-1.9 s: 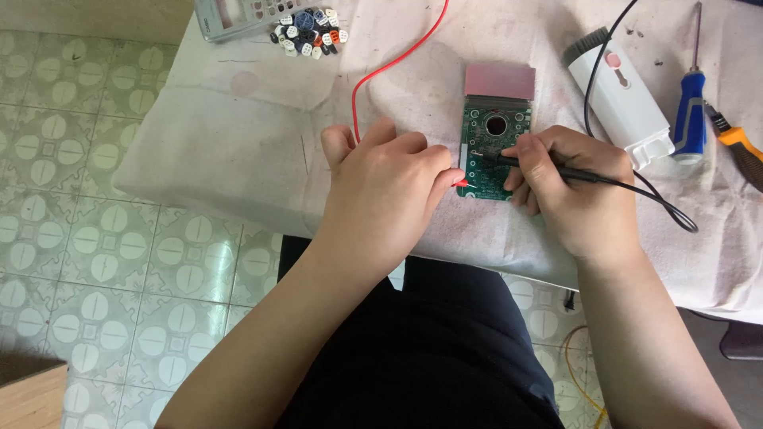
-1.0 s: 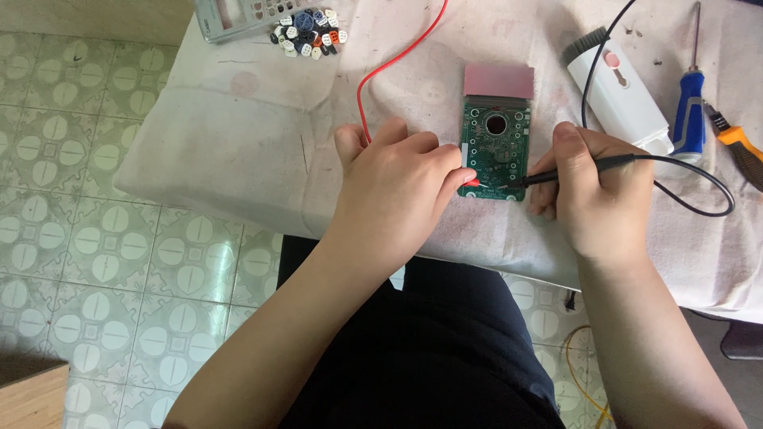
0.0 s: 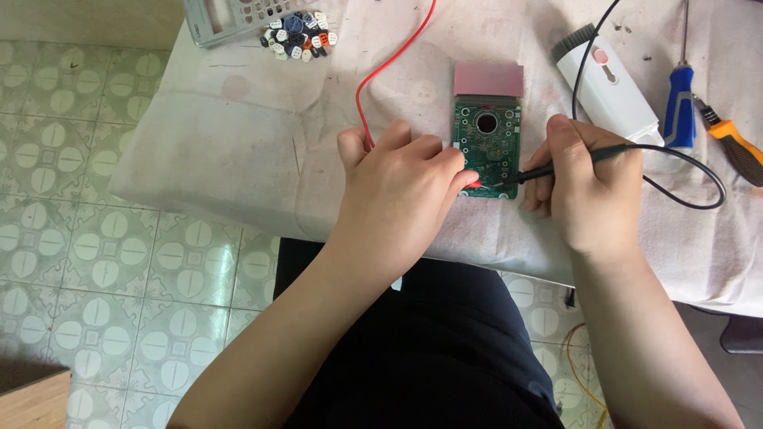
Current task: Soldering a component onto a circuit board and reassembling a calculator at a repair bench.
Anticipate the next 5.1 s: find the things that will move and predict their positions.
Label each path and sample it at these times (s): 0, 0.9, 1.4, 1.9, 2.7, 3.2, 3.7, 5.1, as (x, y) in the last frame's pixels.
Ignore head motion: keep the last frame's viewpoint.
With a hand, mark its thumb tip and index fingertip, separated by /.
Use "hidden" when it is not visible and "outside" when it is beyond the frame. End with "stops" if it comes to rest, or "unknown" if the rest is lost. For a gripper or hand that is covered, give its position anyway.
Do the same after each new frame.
red multimeter probe: (473, 185) (468, 183) (470, 184) (470, 184) (470, 184) (477, 174) (482, 183) (483, 108)
black multimeter probe: (566, 163) (565, 168) (564, 168) (564, 168) (565, 166) (575, 166) (572, 166) (593, 159)
left hand: (471, 167)/(437, 192) (469, 169)/(432, 194) (470, 170)/(436, 194) (469, 171)/(434, 193) (468, 171)/(433, 192) (481, 158)/(437, 185) (482, 162)/(442, 198) (472, 129)/(484, 129)
right hand: (560, 124)/(531, 174) (556, 124)/(531, 175) (557, 123)/(529, 175) (554, 124)/(529, 175) (556, 124)/(528, 173) (571, 122)/(541, 176) (566, 117)/(534, 174) (600, 130)/(590, 149)

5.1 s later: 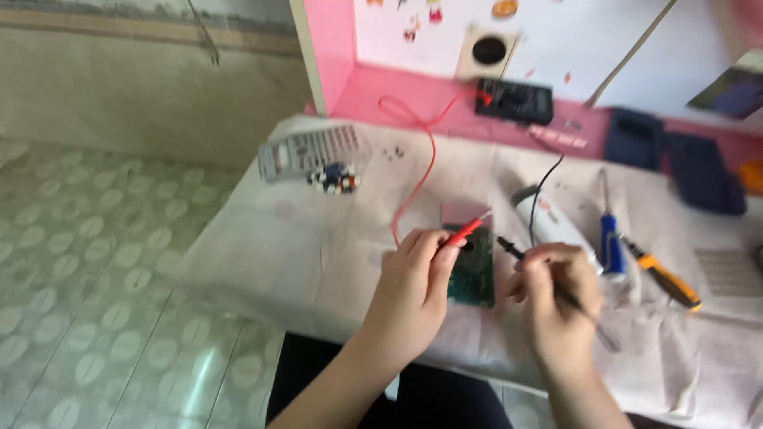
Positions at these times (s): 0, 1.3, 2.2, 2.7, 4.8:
red multimeter probe: (459, 236) (445, 97) (399, 112) stops
black multimeter probe: (542, 275) (462, 86) (444, 115) stops
left hand: (449, 250)/(459, 250) (450, 48)/(446, 75) (455, 238)/(455, 225) (462, 238)/(458, 235) (580, 289)/(582, 296)
right hand: (537, 255)/(532, 268) (490, 329)/(500, 276) (480, 250)/(477, 223) (482, 242)/(483, 239) unknown

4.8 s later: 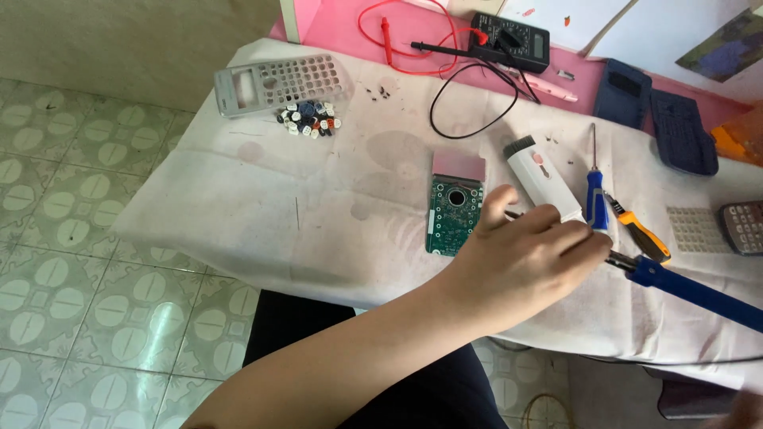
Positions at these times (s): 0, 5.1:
left hand: (588, 239)/(592, 247) (449, 155)/(446, 157)

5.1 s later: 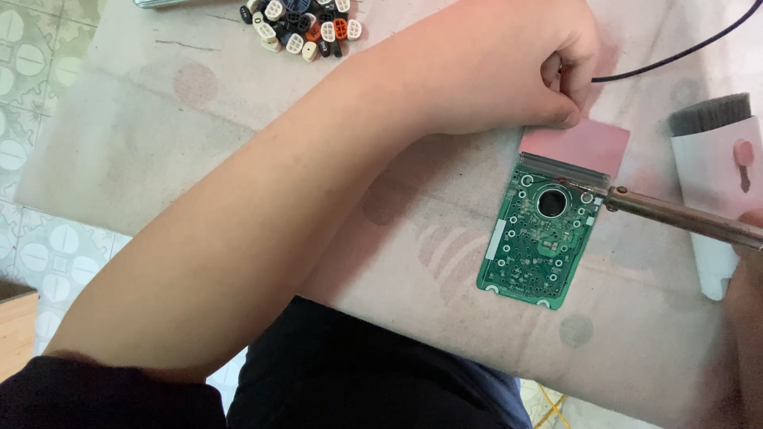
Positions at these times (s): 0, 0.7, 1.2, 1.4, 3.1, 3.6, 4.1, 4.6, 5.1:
blue-handled soldering iron: hidden hidden (720, 272) (721, 272) hidden (717, 287) stops

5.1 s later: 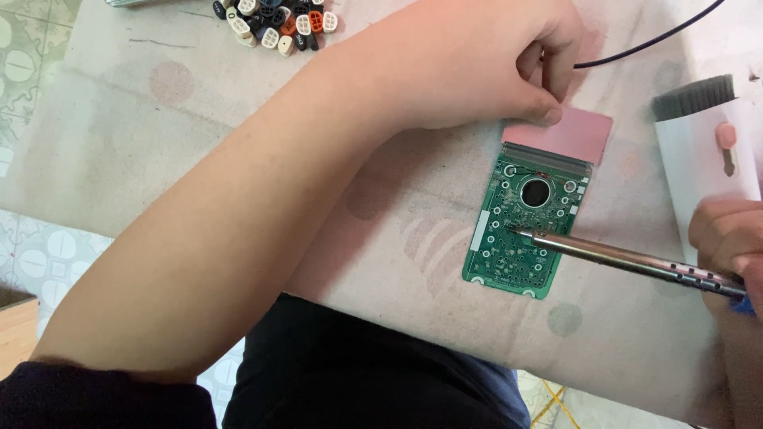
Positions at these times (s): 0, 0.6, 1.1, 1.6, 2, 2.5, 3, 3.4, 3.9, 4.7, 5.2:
blue-handled soldering iron: (702, 280) (701, 280) (700, 288) (705, 286) (703, 286) (705, 289) (703, 298) (700, 297) (699, 300) (700, 290) (694, 294)
right hand: (736, 249)/(724, 278) (736, 248)/(725, 281) (725, 263)/(721, 284) (739, 259)/(728, 290) (732, 244)/(726, 289) (728, 262)/(737, 293) (693, 249)/(729, 297) (685, 254)/(715, 289) (707, 261)/(724, 300) (697, 253)/(728, 293) (692, 265)/(713, 288)

